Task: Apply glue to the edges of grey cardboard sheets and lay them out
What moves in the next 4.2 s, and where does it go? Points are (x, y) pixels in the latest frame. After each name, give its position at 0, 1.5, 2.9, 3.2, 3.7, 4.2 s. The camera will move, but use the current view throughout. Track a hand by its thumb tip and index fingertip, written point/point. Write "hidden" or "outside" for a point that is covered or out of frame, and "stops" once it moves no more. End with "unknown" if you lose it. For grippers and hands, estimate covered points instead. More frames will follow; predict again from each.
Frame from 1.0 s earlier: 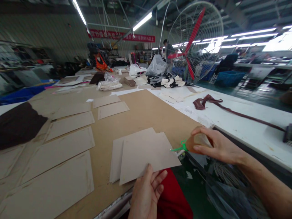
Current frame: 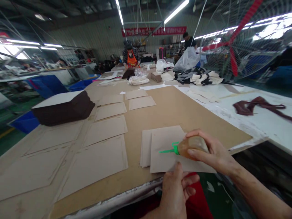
glue bottle with green nozzle: (191, 148) (225, 135) stops
grey cardboard sheet: (176, 153) (150, 112) (146, 115) stops
grey cardboard sheet: (160, 143) (160, 143) (160, 143) (173, 146) (174, 142) (176, 141)
left hand: (179, 162)/(185, 166) (152, 116)/(156, 116) (162, 166)/(157, 136) (159, 174)/(158, 143) (156, 163)/(163, 153) (159, 158)/(163, 158)
right hand: (188, 150)/(187, 139) (227, 133)/(223, 128) (231, 130)/(226, 127) stops

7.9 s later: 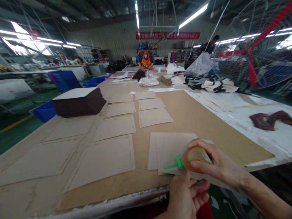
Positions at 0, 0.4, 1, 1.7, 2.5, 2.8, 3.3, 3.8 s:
glue bottle with green nozzle: (194, 159) (189, 135) (203, 132) (216, 134) (243, 142) (252, 147) (273, 169) outside
left hand: (185, 166)/(193, 173) (184, 167)/(189, 172) (187, 168)/(189, 172) (190, 168)/(192, 171) (191, 168)/(194, 170) (191, 169)/(193, 169) stops
right hand: (190, 160)/(189, 151) (184, 136)/(186, 130) (198, 134)/(199, 129) (208, 136)/(211, 131) (236, 142)/(238, 136) (246, 150)/(246, 143) (268, 173)/(262, 159) outside/(287, 186)

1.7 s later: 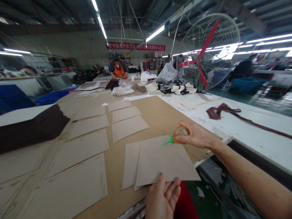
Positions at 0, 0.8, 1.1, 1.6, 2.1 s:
glue bottle with green nozzle: (181, 134) (200, 136) (205, 139) (218, 154) (238, 173)
right hand: (175, 138)/(177, 133) (195, 137)/(197, 132) (202, 142)/(202, 137) (216, 158)/(212, 147) (235, 179)/(228, 165)

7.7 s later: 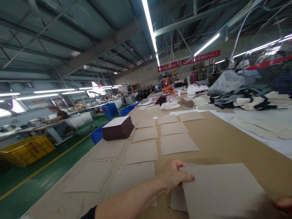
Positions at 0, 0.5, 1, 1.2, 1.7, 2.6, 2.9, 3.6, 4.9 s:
glue bottle with green nozzle: hidden hidden outside (245, 185) (213, 191) (207, 173) (219, 197) (204, 162) (206, 155)
grey cardboard sheet: (224, 192) (220, 193) (217, 194) (219, 195) (211, 193) (220, 200) (209, 189) (217, 197) (214, 193)

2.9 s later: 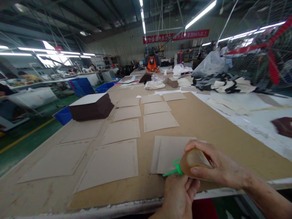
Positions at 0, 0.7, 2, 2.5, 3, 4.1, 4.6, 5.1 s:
glue bottle with green nozzle: (193, 163) (183, 136) (185, 130) (215, 131) (182, 130) (233, 136) (248, 152) (230, 139)
grey cardboard sheet: (185, 157) (189, 161) (187, 159) (187, 157) (187, 160) (185, 157) stops
left hand: (190, 168)/(187, 163) (185, 168)/(181, 165) (185, 169)/(181, 165) (186, 169)/(183, 166) stops
right hand: (191, 170)/(187, 156) (179, 139)/(181, 133) (181, 133)/(184, 127) (210, 135)/(213, 130) (179, 136)/(181, 128) (226, 139)/(229, 133) (240, 157)/(239, 146) (224, 142)/(226, 134)

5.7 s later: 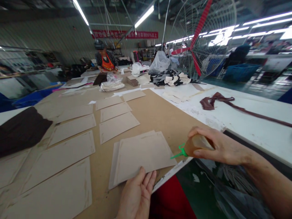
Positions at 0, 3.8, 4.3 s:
glue bottle with green nozzle: (197, 146) hidden (201, 130)
grey cardboard sheet: (142, 156) (143, 102) (143, 102)
grey cardboard sheet: (114, 164) (142, 155) (141, 159)
left hand: (145, 169)/(143, 162) (124, 177)/(125, 140) (124, 165)/(122, 148)

